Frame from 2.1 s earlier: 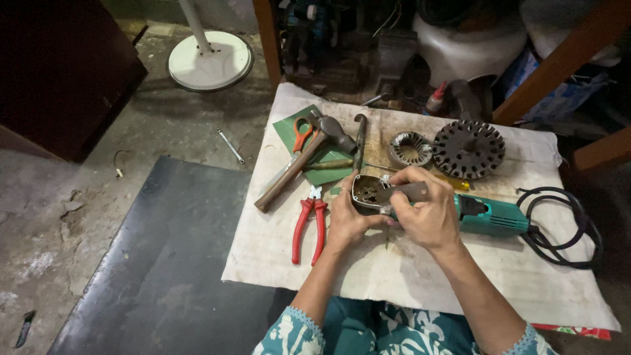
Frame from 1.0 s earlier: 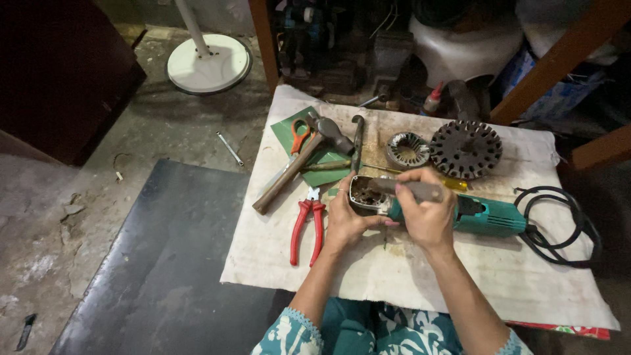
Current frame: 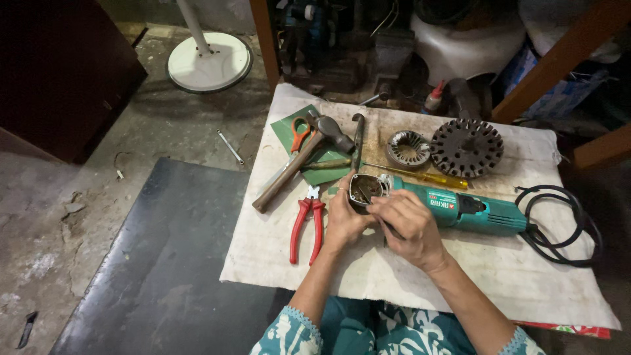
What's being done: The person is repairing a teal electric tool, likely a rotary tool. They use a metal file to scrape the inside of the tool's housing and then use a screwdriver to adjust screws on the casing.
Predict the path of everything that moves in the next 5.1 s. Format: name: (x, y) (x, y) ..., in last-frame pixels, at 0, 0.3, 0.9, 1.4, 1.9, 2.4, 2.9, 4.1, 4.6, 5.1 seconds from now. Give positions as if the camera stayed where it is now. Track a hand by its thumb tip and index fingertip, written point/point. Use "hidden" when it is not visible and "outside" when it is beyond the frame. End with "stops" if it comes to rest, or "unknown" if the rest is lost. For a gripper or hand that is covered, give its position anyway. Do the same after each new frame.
flat metal file: (383, 214) (394, 203) (404, 198) (407, 195) (406, 195) (408, 194) (401, 194) (408, 199) (408, 201) (402, 199)
left hand: (381, 217)/(356, 170) (389, 219)/(355, 171) (392, 220)/(357, 171) stops
right hand: (379, 217)/(373, 209) (386, 203)/(383, 195) (393, 199)/(391, 189) (396, 194)/(396, 185) (397, 193)/(396, 185) (401, 190)/(400, 182) (390, 190)/(389, 182) (399, 195)/(397, 188) stops

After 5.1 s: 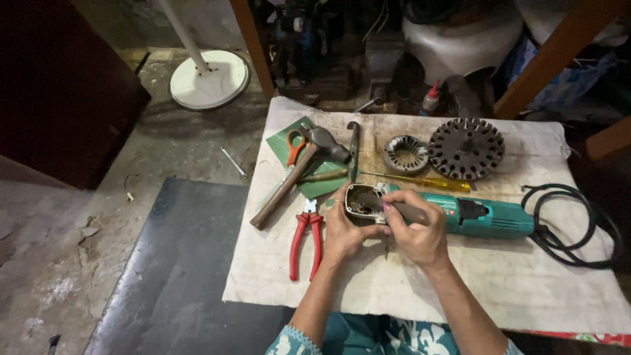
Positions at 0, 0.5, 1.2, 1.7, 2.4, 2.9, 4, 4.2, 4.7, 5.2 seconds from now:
flat metal file: (394, 207) (400, 205) (392, 206) (400, 199) (397, 205) (397, 201) (399, 196) (388, 195) (399, 199) (399, 201)
right hand: (390, 206)/(389, 198) (397, 200)/(395, 196) (389, 202)/(385, 197) (395, 194)/(393, 187) (392, 201)/(392, 190) (386, 199)/(386, 188) (388, 194)/(387, 186) (377, 194)/(377, 185) (387, 197)/(388, 187) (388, 200)/(390, 189)

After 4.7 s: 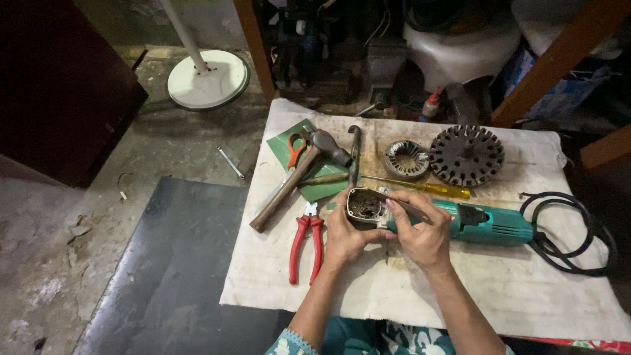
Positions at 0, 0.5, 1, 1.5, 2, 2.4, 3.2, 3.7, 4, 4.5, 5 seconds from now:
flat metal file: (402, 206) (403, 208) (379, 224) (397, 189) (392, 192) (390, 207) (385, 200) (400, 201) (401, 199) (393, 202) (395, 195)
left hand: (391, 234)/(352, 186) (390, 232)/(353, 186) (377, 229)/(353, 183) (390, 235)/(352, 187) stops
right hand: (391, 204)/(391, 194) (392, 207)/(393, 196) (372, 232)/(373, 221) (388, 192)/(387, 187) (380, 194)/(379, 187) (384, 211)/(383, 199) (375, 204)/(374, 192) (390, 206)/(388, 194) (387, 203)/(387, 193) (386, 208)/(383, 198) (384, 200)/(384, 192)

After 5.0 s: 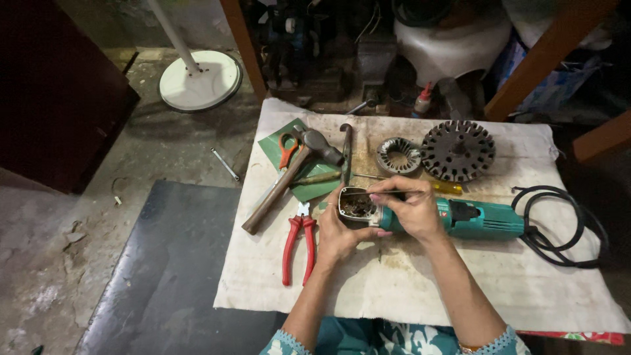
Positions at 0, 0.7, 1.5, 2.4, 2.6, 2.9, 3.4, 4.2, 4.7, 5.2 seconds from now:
flat metal file: (385, 192) (385, 188) (388, 190) (380, 183) (383, 180) (385, 178) (377, 183) stops
right hand: (374, 197)/(373, 190) (374, 194)/(377, 187) (381, 194)/(382, 187) (374, 190)/(376, 182) (380, 183)/(381, 179) (379, 183)/(383, 179) (370, 187)/(371, 177) (379, 178)/(381, 165) (373, 178)/(377, 168) (371, 179)/(374, 170)

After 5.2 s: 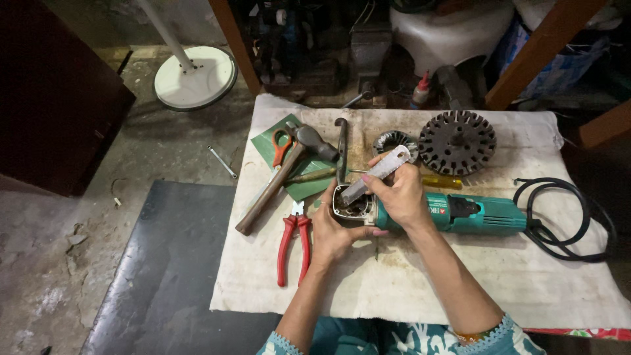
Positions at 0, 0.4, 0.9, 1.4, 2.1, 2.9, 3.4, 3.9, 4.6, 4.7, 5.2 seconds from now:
flat metal file: (376, 175) (374, 175) (377, 174) (375, 176) (388, 177) (376, 234) (382, 231) (380, 234) (373, 227) (376, 231) (381, 213)
left hand: (379, 232)/(334, 181) (378, 231)/(333, 180) (379, 231)/(334, 181) (378, 230)/(333, 181) (377, 230)/(335, 180) (369, 225)/(334, 178) (375, 227)/(335, 179) (371, 226)/(335, 179) (368, 224)/(335, 178) (369, 224)/(337, 178) (379, 231)/(337, 180)
right hand: (366, 176)/(370, 166) (365, 177)/(369, 166) (367, 176)/(372, 165) (365, 179)/(370, 169) (380, 177)/(386, 166) (364, 244)/(358, 233) (372, 239)/(366, 227) (372, 244)/(364, 232) (362, 231)/(357, 223) (371, 242)/(361, 229) (370, 212)/(367, 205)

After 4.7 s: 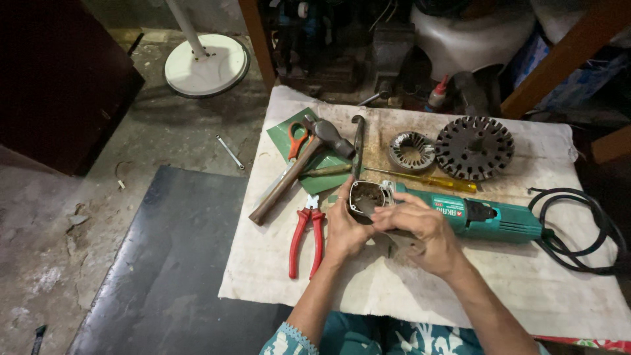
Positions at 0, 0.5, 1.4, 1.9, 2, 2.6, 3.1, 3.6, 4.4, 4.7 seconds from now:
flat metal file: (392, 230) (400, 212) (400, 198) (399, 188) (396, 187) (401, 189) (392, 232) (393, 221) (388, 236) (420, 212)
left hand: (383, 223)/(352, 175) (394, 230)/(354, 176) (393, 229)/(349, 177) (394, 231)/(350, 176) (395, 230)/(350, 176) (395, 229)/(351, 177) (383, 227)/(351, 176) (385, 227)/(351, 178) (383, 226)/(351, 175) (390, 228)/(353, 176)
right hand: (387, 240)/(378, 227) (388, 210)/(386, 203) (388, 200)/(385, 190) (385, 186)/(387, 181) (386, 190)/(385, 181) (393, 188)/(393, 182) (381, 235)/(382, 222) (384, 222)/(383, 209) (375, 239)/(374, 227) (417, 216)/(416, 208)

